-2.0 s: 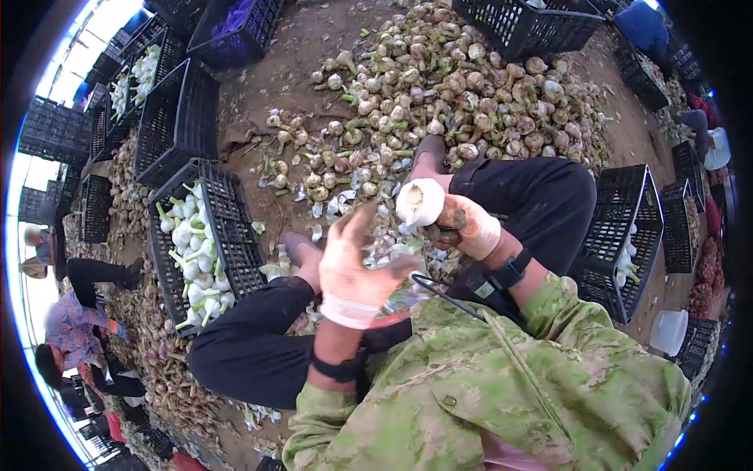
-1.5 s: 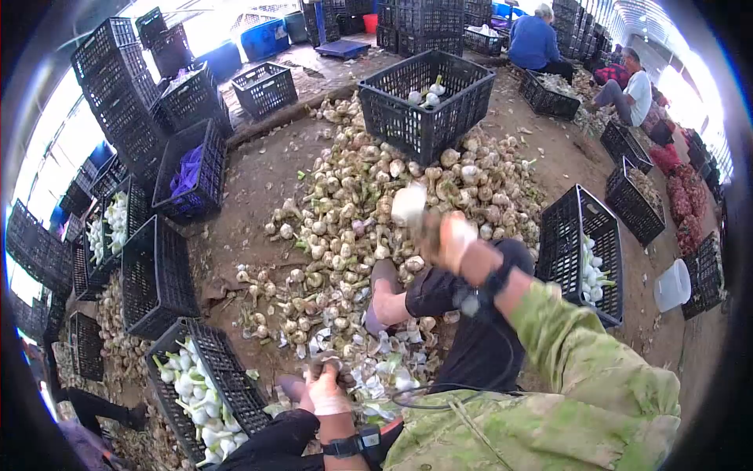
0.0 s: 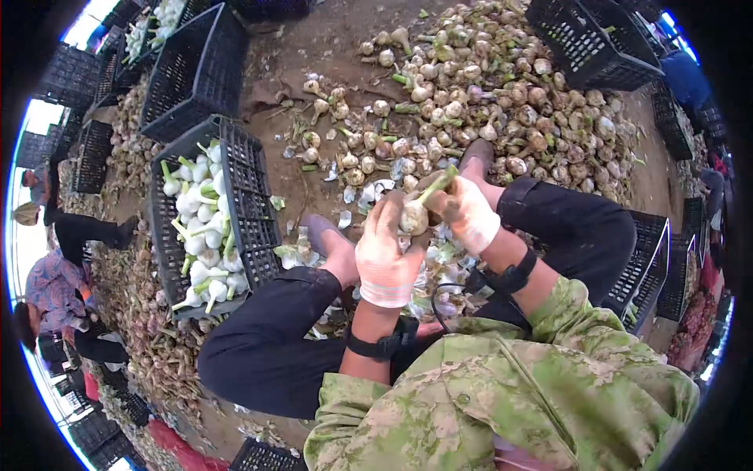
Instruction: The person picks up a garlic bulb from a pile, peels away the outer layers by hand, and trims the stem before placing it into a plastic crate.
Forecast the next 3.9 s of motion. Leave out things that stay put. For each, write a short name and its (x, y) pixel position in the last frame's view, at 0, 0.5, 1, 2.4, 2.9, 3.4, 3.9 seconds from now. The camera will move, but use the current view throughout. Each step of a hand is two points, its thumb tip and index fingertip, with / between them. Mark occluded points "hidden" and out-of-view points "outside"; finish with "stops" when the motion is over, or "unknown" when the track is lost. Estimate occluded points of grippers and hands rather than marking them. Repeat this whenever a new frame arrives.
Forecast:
garlic bulb with thin green stem: (414, 217) (418, 225) (423, 236) (465, 245) (470, 253) (571, 215) hidden
left hand: (423, 229)/(397, 198) (392, 279)/(384, 255) (406, 245)/(404, 218) (468, 285)/(448, 246) (433, 253)/(431, 244) (436, 263)/(423, 248) (454, 240)/(442, 221)
right hand: (428, 192)/(423, 189) (429, 205)/(408, 206) (453, 237)/(448, 229) (459, 258)/(452, 222) (508, 266)/(465, 241) (581, 237)/(566, 228) (577, 161)/(566, 143)

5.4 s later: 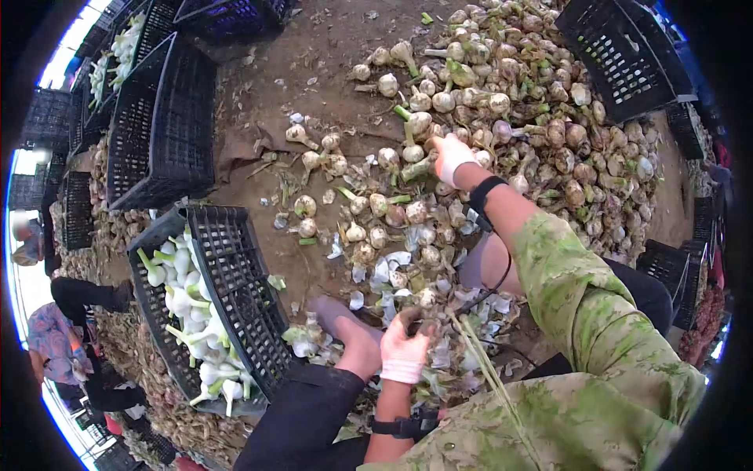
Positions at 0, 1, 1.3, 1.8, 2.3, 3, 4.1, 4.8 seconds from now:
garlic bulb with long green stem: (426, 164) (457, 418) (471, 452) (455, 405) (377, 442) (501, 400) (540, 418) (668, 344)
left hand: (429, 326)/(420, 311) (455, 435)/(454, 442) (471, 463)/(463, 457) (455, 426)/(428, 399) (328, 454)/(356, 424) (437, 425)/(444, 422) (424, 432)/(414, 420) (520, 375)/(516, 372)
right hand: (443, 161)/(434, 146) (467, 406)/(460, 382) (492, 448)/(473, 424) (493, 388)/(490, 376) (507, 399)/(503, 355) (500, 414)/(501, 379) (563, 427)/(532, 393) (671, 346)/(674, 330)

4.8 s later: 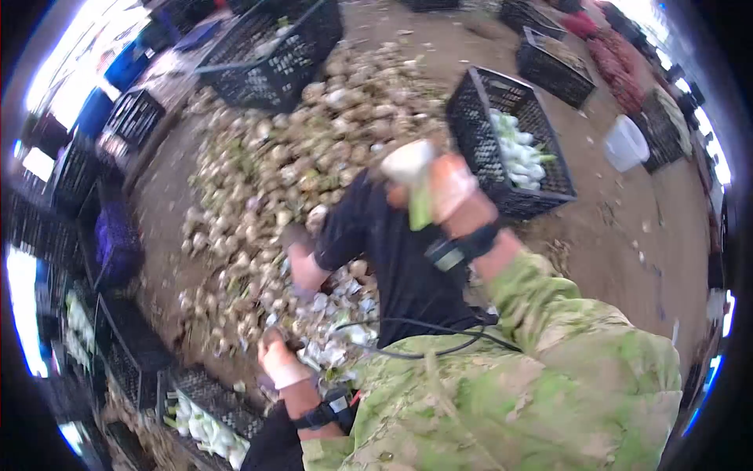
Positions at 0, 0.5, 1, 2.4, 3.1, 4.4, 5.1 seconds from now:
garlic bulb with short green stem: (218, 251) (218, 251) (212, 250) (254, 383) (243, 398) (267, 353) hidden
left hand: (270, 326)/(275, 326) (281, 327)/(276, 321) (274, 338)/(275, 332) (252, 390)/(243, 377) (230, 418)/(227, 384) (274, 395)/(247, 389) (231, 379)/(231, 372)
right hand: (410, 162)/(402, 150) (303, 152)/(293, 141) (215, 249)/(215, 240) (262, 365)/(250, 365) (286, 360)/(264, 340) (276, 354)/(269, 353) (235, 278)/(234, 272)

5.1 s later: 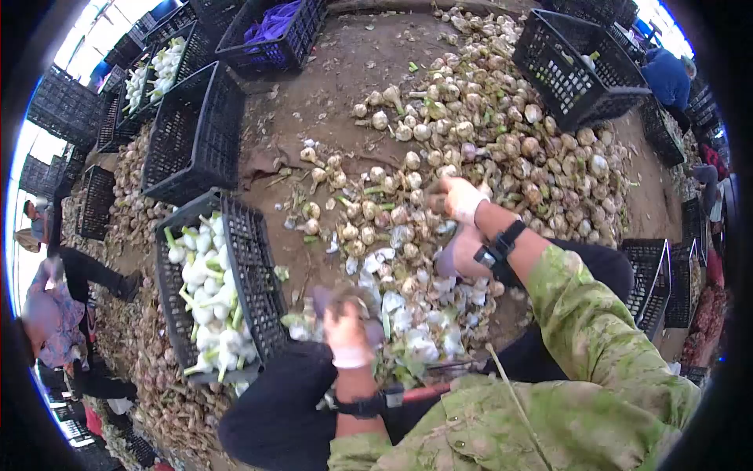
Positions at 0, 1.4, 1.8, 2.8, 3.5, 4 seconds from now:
garlic bulb with thick green stem: (392, 95) (432, 306) (437, 312) (436, 303) (433, 318) (454, 317)
left hand: (345, 298)/(346, 288) (449, 332)/(418, 296) (436, 343)/(428, 312) (433, 330)/(423, 303) (419, 378)/(401, 302) (435, 332)/(434, 325)
right hand: (429, 203)/(427, 193) (447, 290)/(444, 279) (443, 304)/(435, 302) (467, 283)/(458, 275) (460, 359)/(446, 306) (466, 343)/(456, 304)

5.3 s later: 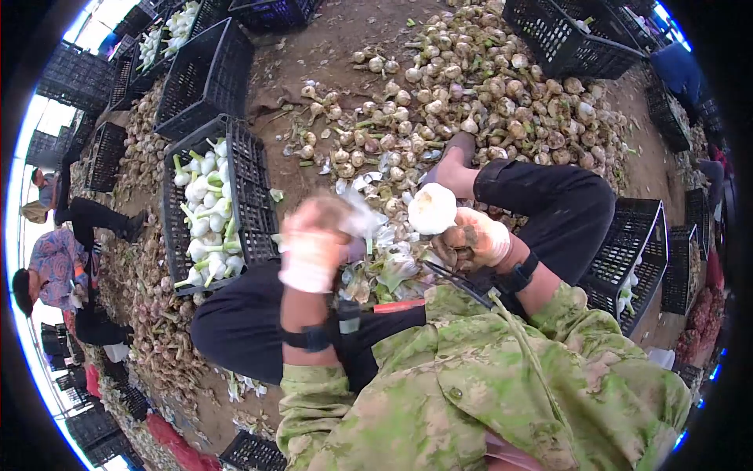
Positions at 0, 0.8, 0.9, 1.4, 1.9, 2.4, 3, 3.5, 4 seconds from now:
garlic bulb with pale green stem: hidden hidden hidden (407, 65) (372, 176) (394, 212) (384, 215) (368, 221) (412, 201)
left hand: (341, 222)/(335, 205) (292, 198)/(302, 189) (339, 187)/(340, 180) (362, 204)/(361, 199) (384, 179)/(367, 167) (402, 231)/(381, 191) (347, 204)/(384, 193) (337, 206)/(363, 188) (405, 217)/(396, 198)
right hand: (458, 229)/(424, 223) (414, 186)/(412, 181) (416, 154)/(416, 149) (409, 70)/(411, 67) (383, 182)/(381, 157) (395, 196)/(397, 195) (410, 213)/(408, 201) (438, 171)/(431, 172) (421, 219)/(414, 185)

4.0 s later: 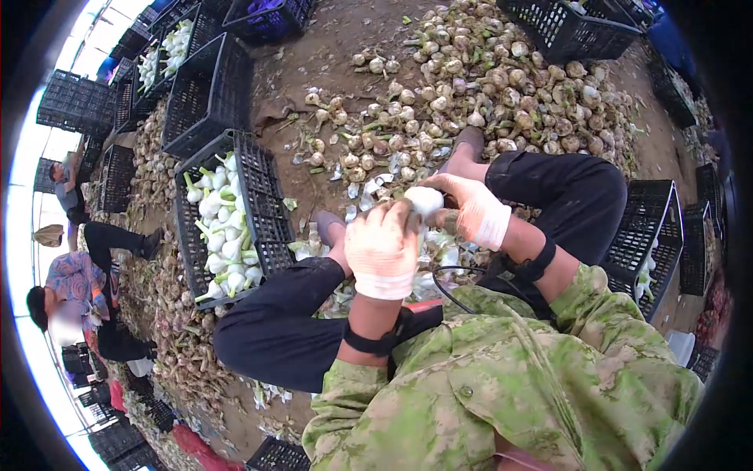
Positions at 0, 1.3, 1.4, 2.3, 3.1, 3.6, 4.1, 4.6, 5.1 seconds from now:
garlic bulb with pale green stem: (422, 204) (457, 210) (457, 209) hidden hidden hidden hidden hidden hidden
left hand: (416, 220)/(405, 203) (328, 218)/(333, 196) (365, 237)/(360, 216) (333, 206)/(317, 194) (403, 256)/(382, 231) (364, 294)/(352, 289) (395, 232)/(366, 203) (413, 243)/(407, 218) (414, 240)/(407, 226)
right hand: (432, 221)/(423, 188) (451, 182)/(438, 193) (446, 185)/(434, 194) (457, 190)/(448, 194) (400, 305)/(392, 305) (433, 232)/(426, 231) (398, 216)/(390, 207) (426, 209)/(414, 216) (418, 190)/(402, 197)

